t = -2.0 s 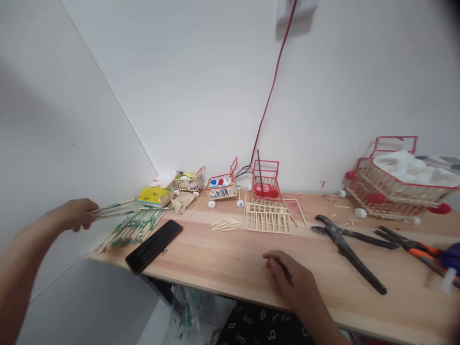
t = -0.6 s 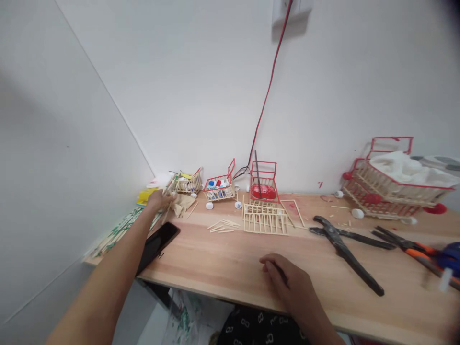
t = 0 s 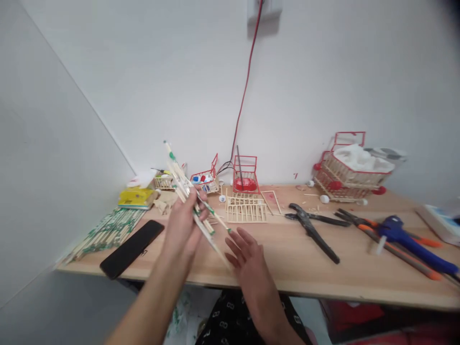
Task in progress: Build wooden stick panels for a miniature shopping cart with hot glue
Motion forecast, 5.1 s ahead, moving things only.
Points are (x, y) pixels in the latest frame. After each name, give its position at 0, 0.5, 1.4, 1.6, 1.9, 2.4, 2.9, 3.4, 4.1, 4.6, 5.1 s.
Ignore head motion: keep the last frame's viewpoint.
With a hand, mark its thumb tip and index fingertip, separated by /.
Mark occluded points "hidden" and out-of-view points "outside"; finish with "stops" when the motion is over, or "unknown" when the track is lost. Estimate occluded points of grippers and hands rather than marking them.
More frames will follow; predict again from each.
bunch of wooden chopsticks: (190, 197) (238, 254) (243, 275) (235, 264) (246, 270) (259, 281) (252, 274) (342, 250) (267, 284) (262, 276) (323, 259)
green-printed plastic chopstick wrappers: (188, 196) (237, 256) (242, 280) (232, 272) (241, 279) (260, 295) (248, 286) (256, 303) (258, 314) (254, 306) (263, 320)
left hand: (205, 187)/(202, 191) (252, 260)/(258, 280) (255, 296)/(252, 308) (249, 285)/(246, 279) (254, 297)/(254, 308) (258, 315)/(262, 334) (254, 291)/(253, 312) (256, 309)/(261, 337) (258, 310)/(264, 336) (259, 307)/(252, 328) (260, 316)/(259, 344)
right hand: (258, 240)/(238, 229) (270, 234)/(251, 226) (258, 237)/(244, 252) (248, 254)/(235, 268) (274, 237)/(258, 243) (285, 230)/(274, 235) (249, 264)/(258, 282) (361, 217)/(348, 230) (263, 251)/(259, 263) (258, 256)/(251, 269) (340, 222)/(331, 242)

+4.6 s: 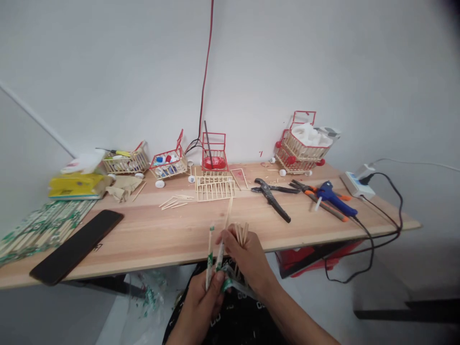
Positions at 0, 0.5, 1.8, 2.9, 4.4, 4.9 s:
bunch of wooden chopsticks: (229, 245) (278, 221) (237, 251) (251, 234) (249, 236) (252, 232)
green-printed plastic chopstick wrappers: (221, 272) (229, 282) (227, 270) outside (135, 299) hidden
left hand: (225, 272)/(221, 291) (227, 279)/(226, 301) (225, 266)/(221, 286) outside (159, 290)/(156, 290) unknown
right hand: (225, 228)/(219, 241) (292, 188)/(285, 207) (222, 233)/(215, 239) (251, 198)/(255, 210) (244, 205)/(247, 214) (249, 194)/(252, 204)

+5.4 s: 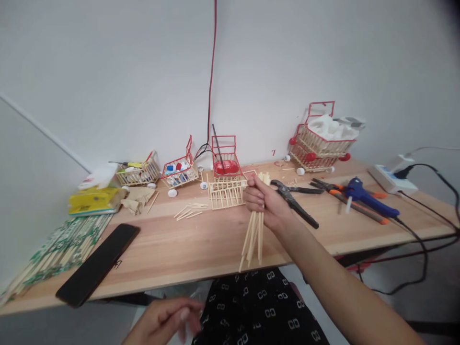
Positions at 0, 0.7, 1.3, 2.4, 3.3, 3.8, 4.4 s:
bunch of wooden chopsticks: (256, 220) (214, 206) (208, 205) (227, 220) (154, 221) (159, 218) (158, 222)
single wooden chopstick: hidden hidden hidden hidden (248, 191) (250, 225) (228, 211)
right hand: (251, 173)/(254, 185) (213, 202)/(207, 207) (212, 206)/(224, 217) (215, 216)/(209, 226) (246, 177)/(244, 182) (222, 211)/(217, 213) (220, 213)/(215, 217)

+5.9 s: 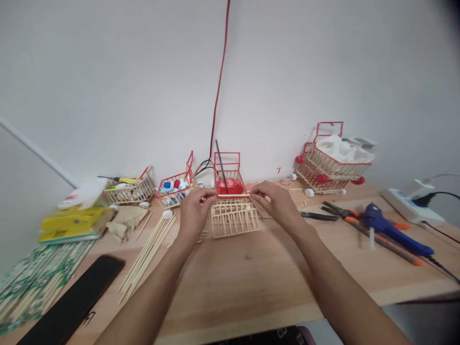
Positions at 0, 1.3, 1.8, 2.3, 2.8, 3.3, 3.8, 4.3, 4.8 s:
single wooden chopstick: (234, 196) (232, 196) (232, 196) (235, 198) (235, 200) (246, 199) (243, 217) (236, 225) (245, 227)
black cutting pliers: (313, 216) (313, 216) (313, 216) (313, 216) (313, 216) (313, 216) (313, 216) (313, 231) (357, 295)
left hand: (214, 196)/(218, 194) (214, 198)/(218, 197) (214, 198)/(219, 197) (229, 201)/(228, 192) (234, 207)/(234, 207) (234, 208)/(235, 214) (240, 233)/(241, 237) (235, 242)/(232, 252) (243, 245)/(237, 253)
right hand: (253, 195)/(252, 198) (251, 196)/(250, 198) (252, 197)/(250, 199) (245, 201)/(245, 202) (238, 205)/(238, 206) (286, 186)/(279, 177) (312, 240)/(315, 209) (313, 240)/(309, 215) (341, 302)/(308, 282)

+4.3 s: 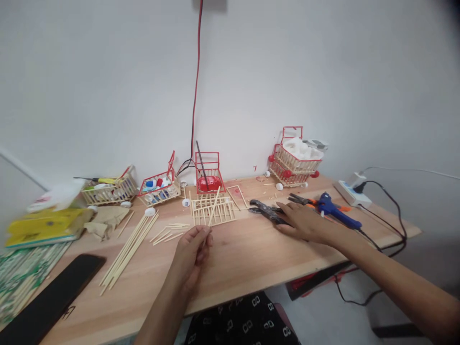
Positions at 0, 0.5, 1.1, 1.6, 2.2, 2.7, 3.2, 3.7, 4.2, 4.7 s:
single wooden chopstick: (212, 215) (219, 215) (240, 220) (247, 226) (241, 234) (242, 233) (248, 229) (247, 233) (242, 235) (239, 237)
black cutting pliers: (273, 215) (292, 251) (281, 276) (271, 273) (264, 268) (262, 271) (263, 264) (263, 262) (254, 261) (250, 258)
left hand: (210, 228)/(208, 238) (216, 230)/(213, 238) (234, 235)/(230, 242) (239, 240)/(236, 246) (210, 230)/(221, 235) (229, 250)/(235, 258) (236, 245)/(240, 255) (233, 248)/(239, 254) (228, 251)/(232, 257) (227, 252)/(230, 258)
right hand: (278, 225)/(276, 205) (290, 265)/(271, 256) (273, 279)/(267, 282) (268, 277)/(267, 285) (264, 268)/(270, 281) (263, 271)/(270, 282) (266, 265)/(273, 271) (263, 261)/(277, 278) (256, 261)/(271, 274) (257, 258)/(276, 275)

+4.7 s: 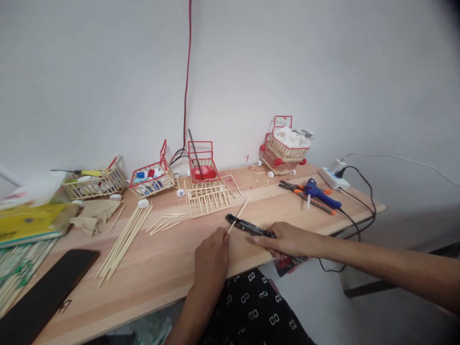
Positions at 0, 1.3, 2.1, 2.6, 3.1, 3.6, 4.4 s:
single wooden chopstick: (235, 221) (238, 222) (233, 230) (235, 204) (246, 195) (252, 188) (250, 198)
short cut chopstick piece: hidden hidden (249, 184) (249, 184) (249, 184) (255, 185) (254, 212)
black cutting pliers: (255, 230) (256, 233) (256, 231) (281, 174) (288, 176) (294, 174) (286, 175)
left hand: (225, 236)/(227, 242) (227, 237)/(227, 243) (228, 236)/(227, 242) (230, 209)/(230, 216) (238, 192)/(241, 195) (254, 191)/(253, 193) (257, 201)/(257, 200)
right hand: (253, 238)/(270, 252) (253, 244)/(269, 252) (255, 242)/(274, 254) (278, 173)/(276, 189) (286, 174)/(276, 186) (292, 171)/(280, 183) (279, 178)/(272, 188)

